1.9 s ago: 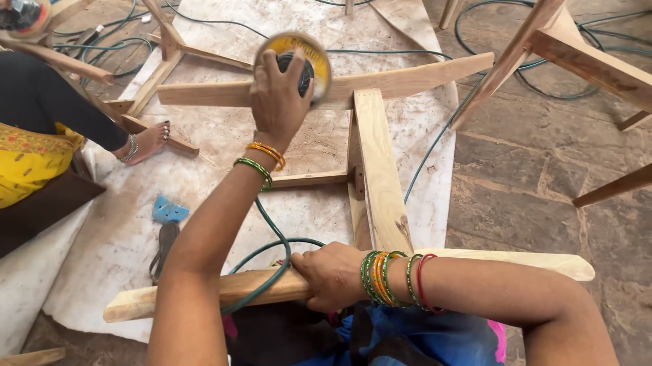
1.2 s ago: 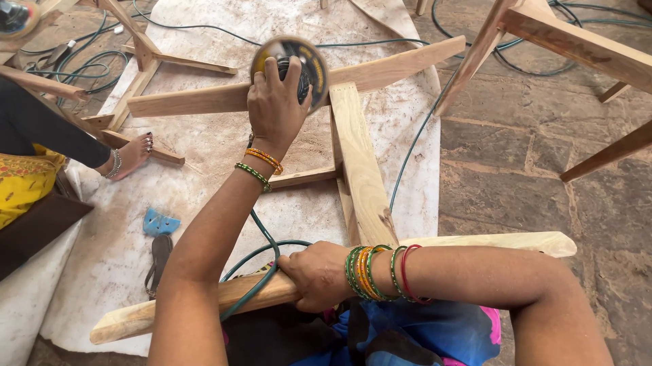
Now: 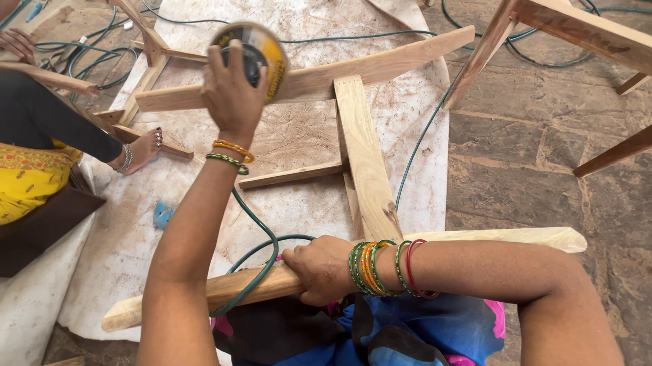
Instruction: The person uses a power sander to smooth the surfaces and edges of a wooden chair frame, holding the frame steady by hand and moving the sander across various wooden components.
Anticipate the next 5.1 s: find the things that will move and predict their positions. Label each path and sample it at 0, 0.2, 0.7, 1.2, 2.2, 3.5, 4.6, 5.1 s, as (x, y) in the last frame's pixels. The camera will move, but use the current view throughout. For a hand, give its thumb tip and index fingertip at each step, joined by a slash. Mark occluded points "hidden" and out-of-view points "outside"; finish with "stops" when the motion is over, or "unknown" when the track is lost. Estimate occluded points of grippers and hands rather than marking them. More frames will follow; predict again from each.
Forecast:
yellow and black corded power sander: (250, 63) (224, 61) (167, 79) (280, 67) (222, 73) (67, 135) (358, 136) (358, 140)
wooden chair frame: (365, 161) (365, 160) (367, 160) (370, 159) (370, 155) (365, 148) (330, 161) (330, 161)
left hand: (262, 68)/(236, 46) (235, 66)/(203, 44) (175, 77)/(135, 61) (295, 73)/(275, 49) (240, 79)/(206, 56) (56, 122)/outside (376, 140)/(366, 87) unknown
right hand: (307, 294)/(299, 265) (305, 294)/(298, 265) (305, 293)/(299, 266) (303, 291)/(299, 263) (303, 289)/(299, 262) (302, 282)/(296, 254) (392, 204)/(412, 177) (248, 283)/(237, 269)

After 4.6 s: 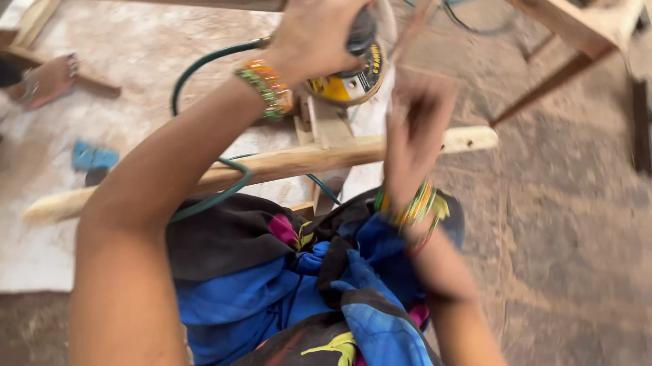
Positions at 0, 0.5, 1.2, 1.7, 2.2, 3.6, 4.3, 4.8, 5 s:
yellow and black corded power sander: (348, 59) (348, 64) (346, 70) (349, 87) (348, 93) stops
right hand: (384, 113)/(405, 85) (230, 196)/(223, 178) (376, 85)/(382, 69) (339, 38)/(329, 23) (343, 36)/(327, 20) (303, 31)/(313, 22) (305, 27)/(310, 20) stops

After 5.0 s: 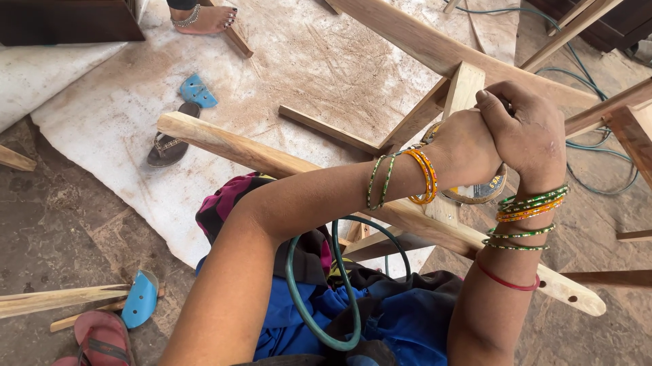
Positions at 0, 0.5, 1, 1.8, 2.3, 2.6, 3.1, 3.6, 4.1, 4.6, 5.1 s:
left hand: (491, 161)/(482, 157) (489, 159)/(483, 153) (491, 157)/(484, 151) (493, 155)/(489, 148) stops

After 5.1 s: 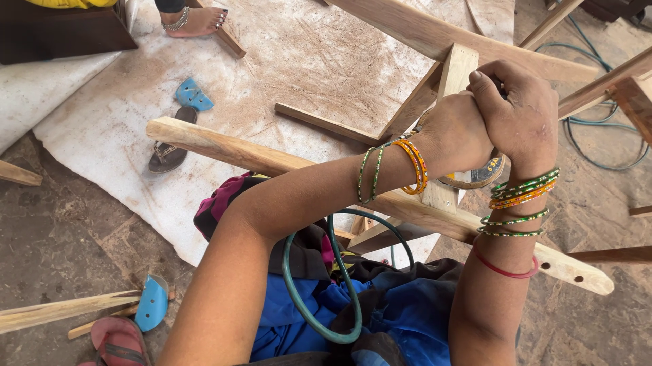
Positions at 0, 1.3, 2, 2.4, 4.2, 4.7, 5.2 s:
left hand: (484, 140)/(480, 129) (486, 139)/(481, 127) (486, 139)/(480, 127) (485, 139)/(479, 128) (491, 145)/(478, 122) (497, 165)/(491, 130) (488, 140)/(490, 129)
right hand: (476, 77)/(476, 76) (476, 76)/(477, 78) (479, 77)/(478, 76) (478, 77)/(477, 76) (462, 88)/(476, 85) (438, 105)/(464, 107) (448, 93)/(465, 90)

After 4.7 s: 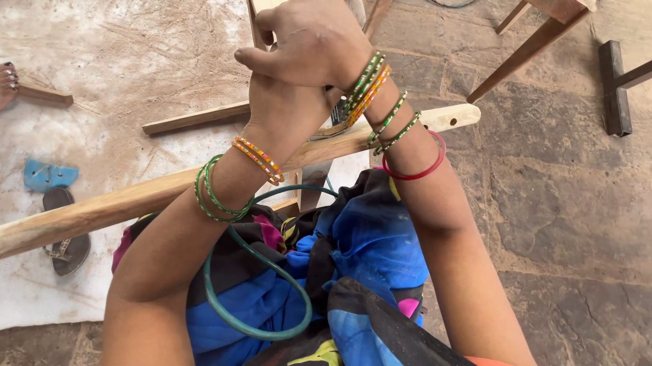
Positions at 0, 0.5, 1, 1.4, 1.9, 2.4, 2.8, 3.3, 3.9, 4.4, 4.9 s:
yellow and black corded power sander: (311, 91) (306, 76) (311, 87) (309, 95) (307, 89) (303, 96) (303, 96) (303, 83) (296, 77) (291, 57) (293, 42)
left hand: (341, 83)/(317, 52) (323, 61)/(318, 49) (330, 80)/(313, 52) (326, 80)/(308, 50) (317, 68)/(301, 47) (316, 78)/(293, 48) (315, 77)/(299, 40) (317, 80)/(302, 55) (314, 73)/(296, 50) (312, 46)/(294, 36) (314, 34)/(295, 17)
right hand: (243, 56)/(274, 43) (243, 39)/(261, 24) (254, 42)/(267, 35) (255, 47)/(271, 40) (252, 52)/(268, 40) (246, 52)/(264, 43) (246, 54)/(263, 40) (249, 47)/(264, 34) (248, 33)/(260, 26) (242, 7)/outside outside

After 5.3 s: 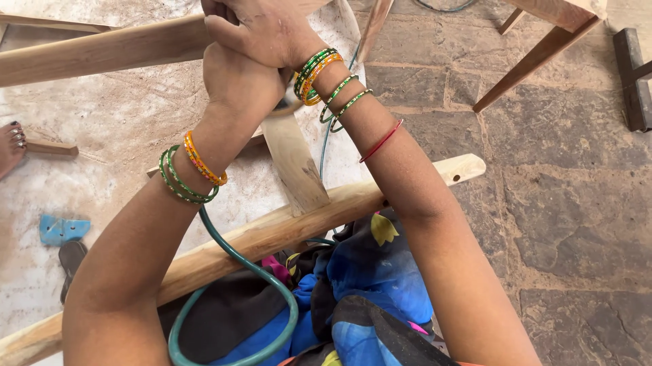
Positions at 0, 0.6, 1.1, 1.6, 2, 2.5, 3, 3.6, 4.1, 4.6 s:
yellow and black corded power sander: (269, 67) (266, 59) (274, 75) (282, 63) (276, 53) (274, 60) (274, 91) (267, 69) (269, 58) (274, 93)
left hand: (287, 61)/(264, 47) (286, 51)/(264, 38) (291, 74)/(271, 59) (297, 72)/(277, 51) (296, 54)/(275, 32) (293, 59)/(272, 37) (297, 84)/(274, 70) (291, 68)/(267, 52) (282, 58)/(263, 51) (295, 89)/(271, 76)
right hand: (214, 24)/(219, 12) (218, 8)/(222, 1) (225, 23)/(233, 19) (236, 15)/(243, 11) outside (228, 1)/outside (223, 41)/(232, 34) (215, 10)/outside (217, 1)/outside (218, 45)/(231, 35)

